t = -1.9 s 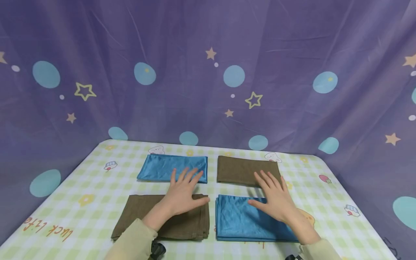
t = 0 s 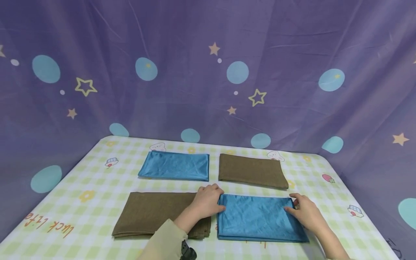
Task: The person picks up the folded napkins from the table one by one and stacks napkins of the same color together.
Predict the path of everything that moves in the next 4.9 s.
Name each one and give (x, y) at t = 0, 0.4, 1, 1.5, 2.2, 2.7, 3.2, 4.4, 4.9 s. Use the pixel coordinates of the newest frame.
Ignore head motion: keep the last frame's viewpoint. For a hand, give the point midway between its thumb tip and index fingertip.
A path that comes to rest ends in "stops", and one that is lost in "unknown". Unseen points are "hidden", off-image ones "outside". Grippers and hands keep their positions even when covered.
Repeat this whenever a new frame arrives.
folded blue satin napkin: (259, 218) (259, 218) (259, 219) (260, 219) (260, 217) (259, 215) (259, 208) (255, 191) (251, 185)
left hand: (220, 201) (220, 202) (220, 201) (222, 198) (222, 194) (222, 193) (222, 186) (218, 173) (214, 169)
right hand: (282, 202) (283, 204) (286, 205) (285, 202) (282, 199) (284, 198) (284, 192) (285, 178) (282, 173)

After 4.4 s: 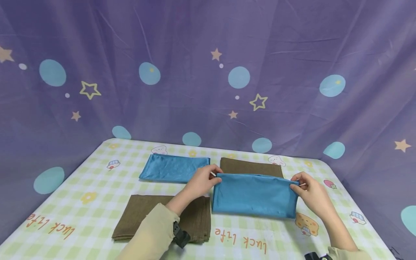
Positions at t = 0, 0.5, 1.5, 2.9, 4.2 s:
folded blue satin napkin: (255, 195) (251, 189) (238, 178) (202, 170) (179, 165)
left hand: (218, 177) (214, 172) (201, 163) (166, 156) (144, 147)
right hand: (286, 183) (283, 177) (268, 165) (230, 159) (208, 155)

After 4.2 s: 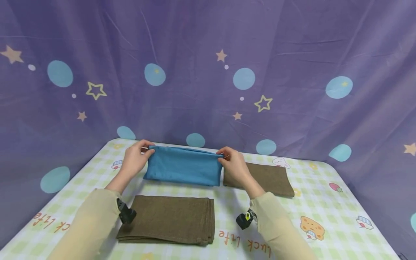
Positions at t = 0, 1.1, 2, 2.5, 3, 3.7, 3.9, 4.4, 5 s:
left hand: (149, 147) (147, 145) (153, 147) (154, 148) (156, 150) (157, 151) (155, 151) stops

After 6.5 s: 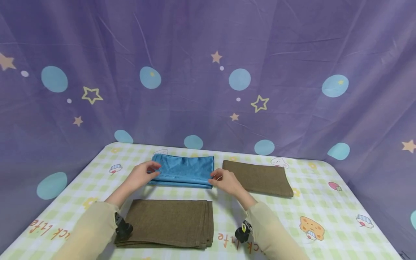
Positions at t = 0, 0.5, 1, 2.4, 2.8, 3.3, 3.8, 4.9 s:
folded brown napkin: (167, 223) (167, 223) (167, 223) (167, 223) (167, 224) (168, 223) (172, 221) (185, 219)
left hand: (155, 169) (153, 176) (151, 185) (145, 202) (146, 203) (147, 202) (149, 199) (155, 197)
right hand: (205, 179) (200, 186) (197, 195) (196, 204) (197, 206) (199, 206) (201, 204) (212, 199)

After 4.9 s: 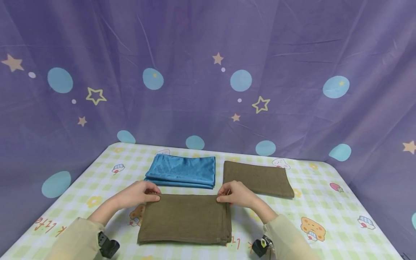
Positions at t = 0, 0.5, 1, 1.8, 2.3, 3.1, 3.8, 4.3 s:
folded brown napkin: (186, 218) (193, 216) (200, 211) (215, 204) (222, 198) (235, 190) (246, 182) (252, 177)
left hand: (157, 196) (163, 194) (168, 189) (182, 183) (190, 179) (201, 174) (213, 167) (220, 161)
right hand: (213, 199) (219, 197) (225, 193) (239, 184) (247, 181) (259, 174) (271, 167) (276, 161)

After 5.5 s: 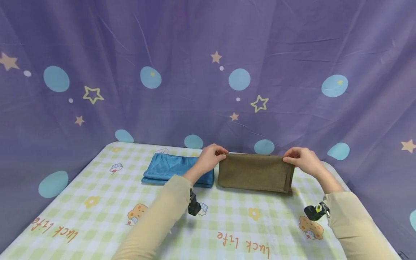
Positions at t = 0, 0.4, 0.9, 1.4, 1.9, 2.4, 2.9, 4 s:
left hand: (223, 155) (222, 154) (222, 152) (222, 153) (223, 154) (223, 156) (224, 158) (221, 166)

